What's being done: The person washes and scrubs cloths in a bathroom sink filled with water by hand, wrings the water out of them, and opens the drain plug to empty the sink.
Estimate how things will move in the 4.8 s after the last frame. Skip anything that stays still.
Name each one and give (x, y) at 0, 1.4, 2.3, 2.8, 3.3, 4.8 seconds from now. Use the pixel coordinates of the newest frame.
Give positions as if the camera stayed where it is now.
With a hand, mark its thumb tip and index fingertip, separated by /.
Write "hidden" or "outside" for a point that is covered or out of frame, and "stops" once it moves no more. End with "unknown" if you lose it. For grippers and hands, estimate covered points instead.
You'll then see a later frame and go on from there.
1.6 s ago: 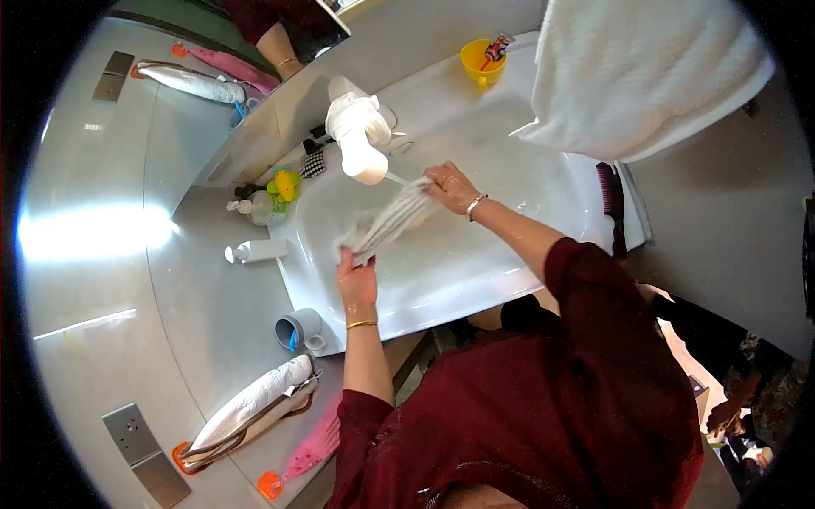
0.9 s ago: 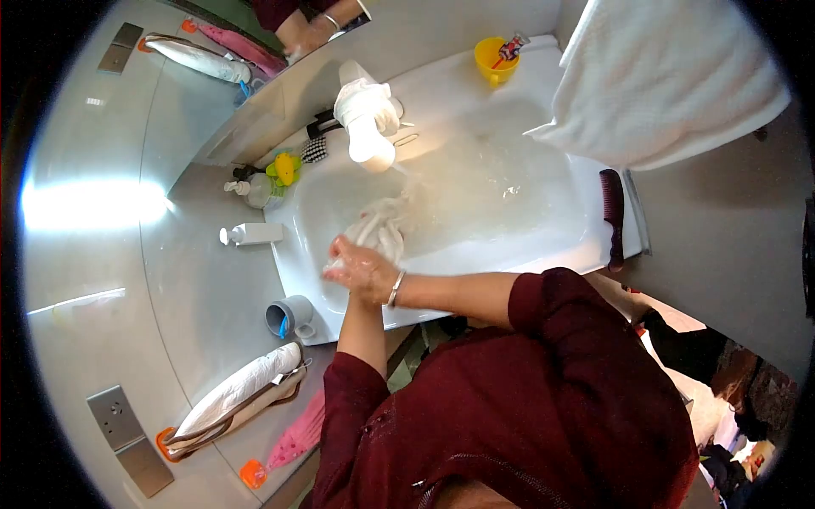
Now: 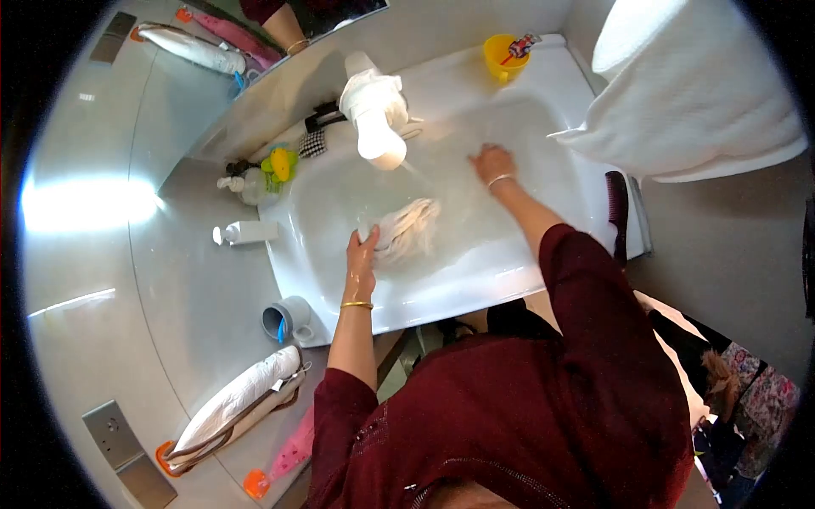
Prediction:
white wet cloth: (407, 229) (352, 234) (392, 280) (377, 277) (231, 313) (293, 259)
left hand: (377, 228)/(365, 222) (347, 229)/(365, 226) (357, 272)/(368, 262) (314, 270)/(312, 259) (173, 290)/(146, 281) (310, 244)/(290, 216)
right hand: (459, 163)/(484, 152) (354, 251)/(348, 228) (352, 248)/(342, 237) (318, 253)/(291, 248) (176, 203)/(92, 110) unknown

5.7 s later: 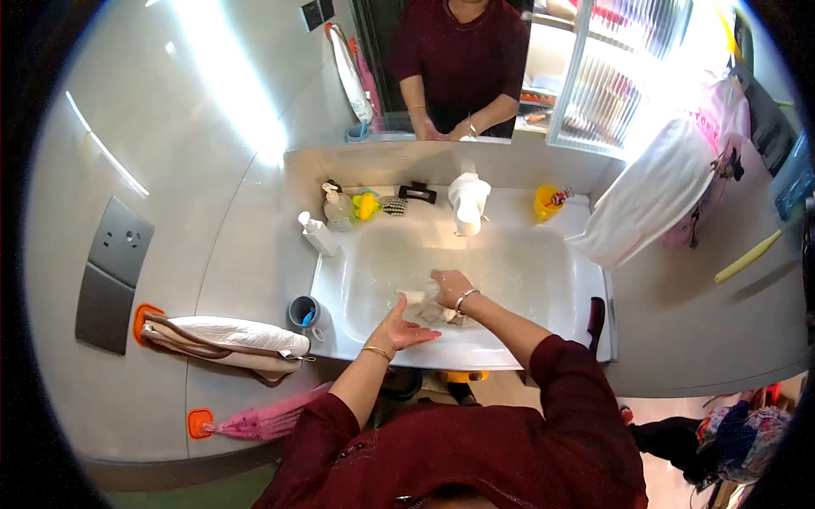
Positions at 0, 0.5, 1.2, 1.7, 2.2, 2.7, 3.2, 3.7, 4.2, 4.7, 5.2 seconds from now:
white wet cloth: (429, 309) (408, 326) (420, 281) (409, 294) (471, 281) (450, 297) (391, 329) (434, 273) (435, 306) (367, 304) (349, 322)
left hand: (412, 298)/(424, 315) (411, 281)/(434, 281) (391, 280)/(408, 282) (347, 271)/(391, 264) (468, 284)/(463, 280) (452, 302)/(454, 286) (403, 302)/(426, 295) (386, 247)/(380, 237) (459, 311)/(448, 298) (332, 282)/(317, 284) (313, 305)/(300, 308)
right hand: (434, 298)/(435, 283) (420, 351)/(406, 322) (425, 250)/(437, 234) (432, 291)/(427, 265) (493, 246)/(502, 256) (489, 223)/(496, 220) (383, 367)/(363, 349) (475, 245)/(474, 235) (427, 289)/(427, 293) (454, 290)/(452, 284) (456, 282)/(448, 272)

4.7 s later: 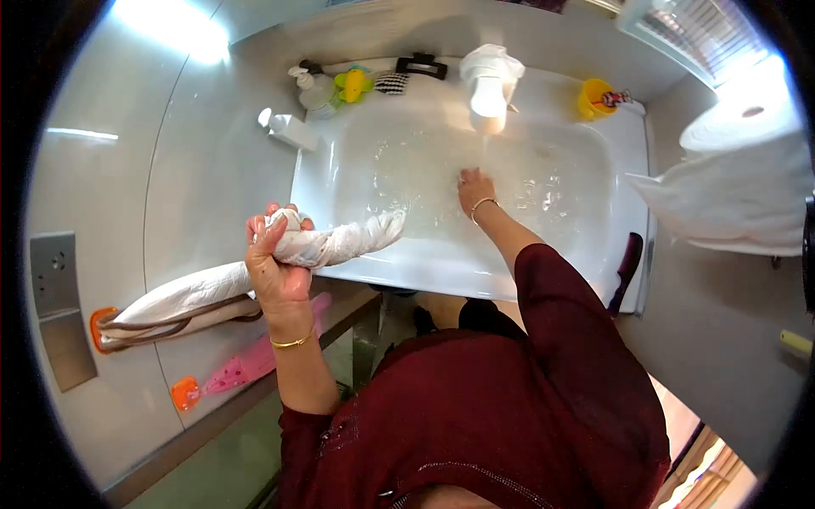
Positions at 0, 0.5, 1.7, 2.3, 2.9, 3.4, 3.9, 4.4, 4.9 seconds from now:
white wet cloth: (334, 242) (307, 274) (309, 284) (301, 288) (300, 285) (299, 281) (301, 284) (308, 284) (309, 287)
left hand: (281, 220)/(264, 222) (258, 259)/(245, 263) (277, 259)/(257, 267) (275, 265)/(255, 273) (279, 263)/(258, 271) (282, 258)/(261, 265) (285, 258)/(265, 264) (289, 260)/(269, 265) (292, 262)/(271, 267)
right hand: (465, 188)/(464, 180) (469, 176)/(460, 163) (471, 180)/(462, 161) (470, 173)/(471, 161) (469, 177)/(469, 160) (478, 188)/(458, 175) (469, 184)/(466, 165) (466, 179)/(469, 156) (482, 186)/(461, 174)

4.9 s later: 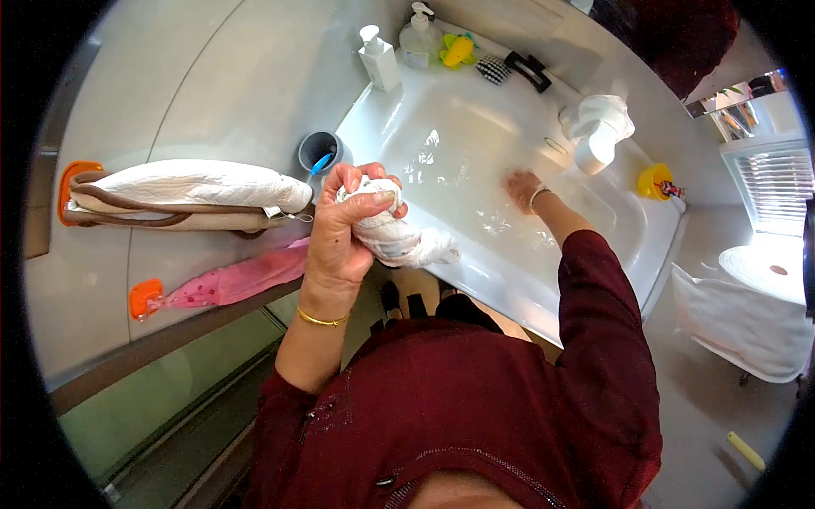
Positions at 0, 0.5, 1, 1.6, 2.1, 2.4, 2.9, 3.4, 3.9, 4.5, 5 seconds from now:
white wet cloth: (395, 237) (394, 240) (395, 241) (417, 245) (414, 251) (414, 250) (415, 259) (412, 252) (415, 245) (419, 260) (409, 281)
left hand: (387, 200)/(351, 194) (388, 201)/(351, 195) (386, 203)/(351, 196) (395, 204)/(355, 199) (392, 211)/(359, 199) (396, 209)/(357, 202) (392, 217)/(357, 204) (390, 211)/(351, 205) (391, 202)/(350, 200) (394, 216)/(356, 212) (377, 245)/(340, 235)
right hand: (525, 200)/(509, 181) (513, 187)/(526, 166) (511, 190)/(514, 174) (521, 181)/(528, 186) (518, 182)/(519, 180) (512, 189)/(519, 179) (503, 176)/(519, 164) (508, 188)/(515, 166) (511, 191)/(508, 166) (517, 180)/(518, 167) (512, 180)/(519, 164)

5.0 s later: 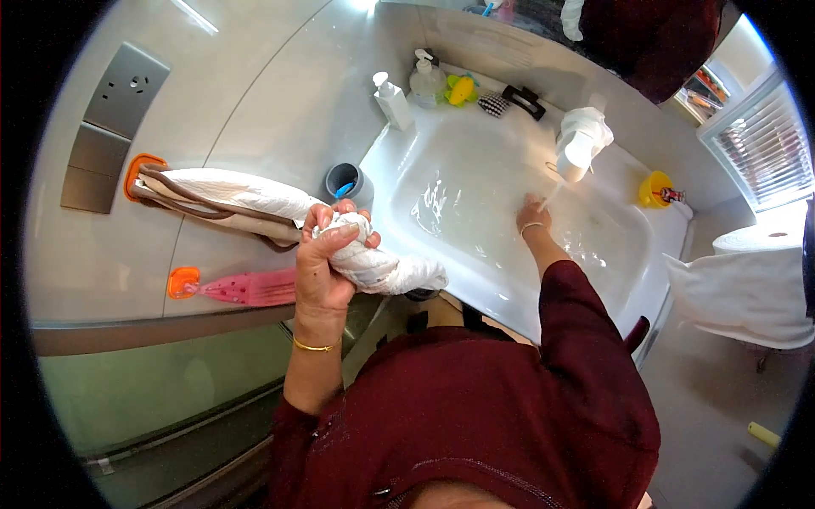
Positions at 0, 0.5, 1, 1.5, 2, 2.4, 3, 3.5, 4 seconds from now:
white wet cloth: (378, 267) (396, 239) (401, 255) (399, 254) (392, 251) (399, 250) (405, 266) (402, 264) (419, 218)
left hand: (352, 235)/(328, 228) (369, 201)/(344, 197) (364, 206)/(340, 206) (359, 208)/(339, 198) (356, 210)/(331, 206) (357, 203)/(330, 201) (368, 207)/(341, 206) (358, 203)/(349, 195) (316, 177)/(353, 172)
right hand: (523, 209)/(530, 193) (533, 210)/(543, 212) (540, 207)/(548, 209) (530, 215)/(541, 201) (522, 211)/(531, 192) (564, 235)/(572, 222) (587, 173)/(594, 172) (571, 191)/(557, 206) (516, 231)/(477, 212)

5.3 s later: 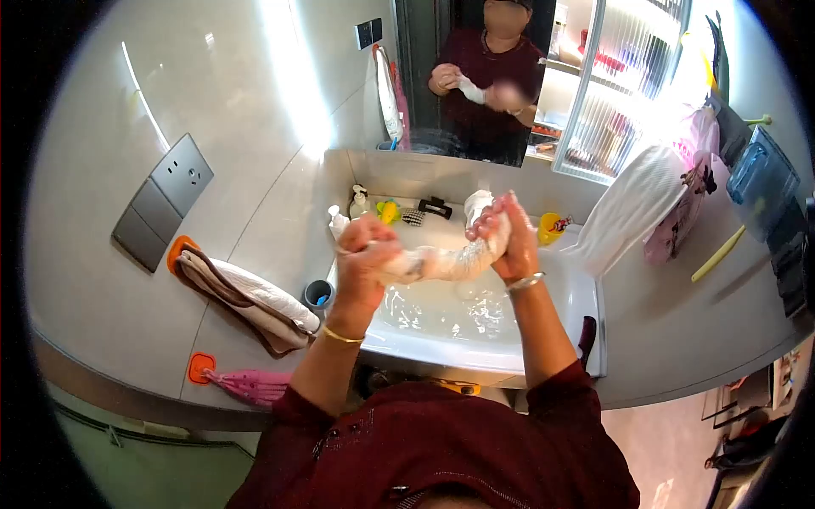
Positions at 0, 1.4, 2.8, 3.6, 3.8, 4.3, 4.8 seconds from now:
white wet cloth: (439, 262) (373, 307) (519, 258) (497, 263) (465, 277) (384, 337) (408, 297)
left hand: (399, 246)/(375, 249) (394, 269)/(406, 254) (540, 316)/(537, 313) (492, 276)/(490, 244) (453, 299)/(457, 282) (386, 290)/(399, 294) (373, 253)/(384, 237)
right hand: (502, 202)/(493, 212) (338, 396)/(330, 401) (529, 211)/(526, 223) (530, 221)/(532, 227) (469, 220)/(475, 209) (359, 407)/(352, 400) (454, 322)/(459, 299)

